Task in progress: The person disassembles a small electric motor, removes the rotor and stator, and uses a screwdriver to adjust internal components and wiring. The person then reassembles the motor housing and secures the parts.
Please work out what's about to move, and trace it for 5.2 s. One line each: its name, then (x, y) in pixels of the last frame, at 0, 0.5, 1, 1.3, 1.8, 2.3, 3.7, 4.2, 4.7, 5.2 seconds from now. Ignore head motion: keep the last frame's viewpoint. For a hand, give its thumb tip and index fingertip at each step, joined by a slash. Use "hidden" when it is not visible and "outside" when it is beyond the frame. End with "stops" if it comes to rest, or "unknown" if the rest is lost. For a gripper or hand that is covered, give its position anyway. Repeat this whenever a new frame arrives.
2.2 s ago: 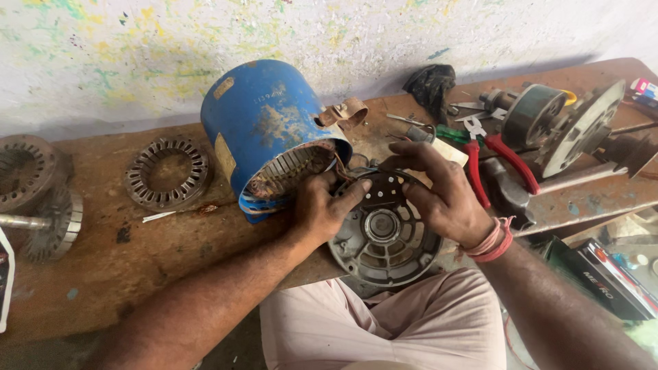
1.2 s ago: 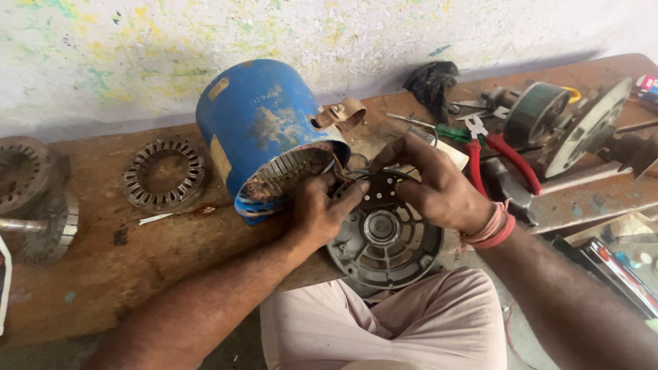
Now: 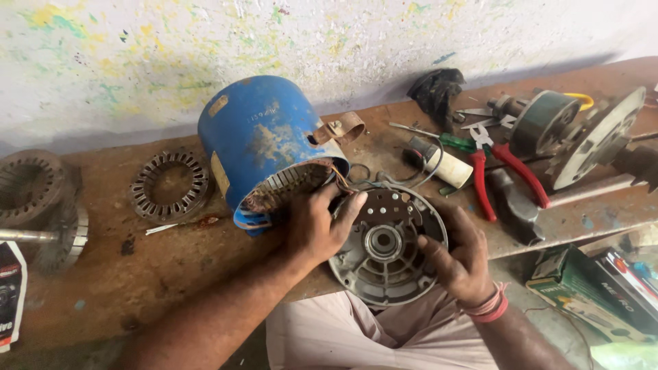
left hand: (361, 199)/(352, 197) (386, 224)/(381, 164) (382, 218)/(387, 171) (379, 224)/(387, 174) (377, 225)/(385, 174) (376, 223)/(385, 173) (389, 224)/(392, 173) (383, 231)/(388, 176) (384, 227)/(384, 177) (389, 228)/(386, 187)
right hand: (421, 237)/(427, 202) (421, 241)/(432, 201) (422, 244)/(434, 201) (424, 241)/(433, 201) (425, 236)/(433, 199) (426, 234)/(430, 199) (430, 232)/(432, 198) (435, 235)/(434, 199) stops

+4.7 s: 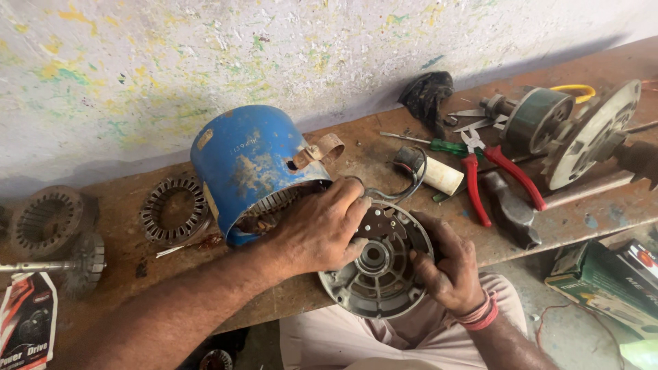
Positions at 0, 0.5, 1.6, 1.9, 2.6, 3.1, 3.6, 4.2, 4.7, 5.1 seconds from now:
left hand: (365, 247)/(360, 198) (369, 248)/(365, 207) (368, 240)/(356, 201) (370, 239)/(359, 205) (365, 243)/(348, 195) (318, 207)/(318, 211) (337, 220)/(345, 222) (342, 220)/(346, 225) (350, 245)/(336, 216) (351, 243)/(338, 208)
right hand: (418, 254)/(414, 217) (418, 256)/(415, 217) (414, 253)/(414, 217) (412, 252)/(414, 216) (376, 222)/(385, 201) (365, 227)/(370, 207) (372, 222)/(373, 205) (375, 210)/(379, 211) (378, 209)/(386, 214) (380, 210)/(386, 213)

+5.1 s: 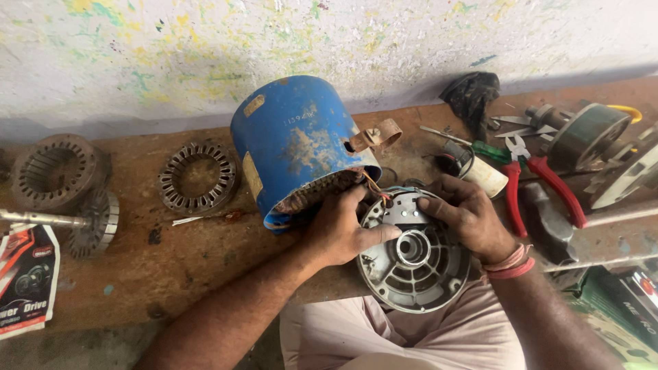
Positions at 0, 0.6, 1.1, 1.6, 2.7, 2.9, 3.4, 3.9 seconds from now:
left hand: (398, 233)/(382, 196) (384, 215)/(384, 210) (387, 221)/(389, 206) (392, 225)/(381, 200) (418, 228)/(419, 196) (405, 220)/(416, 193) (413, 216)/(415, 189) (416, 209)/(423, 179)
right hand: (424, 203)/(427, 207) (423, 203)/(418, 200) (440, 209)/(424, 195) (467, 237)/(445, 195) (442, 211)/(458, 207) (438, 214)/(445, 200) (434, 209)/(445, 199) (432, 207)/(437, 191)

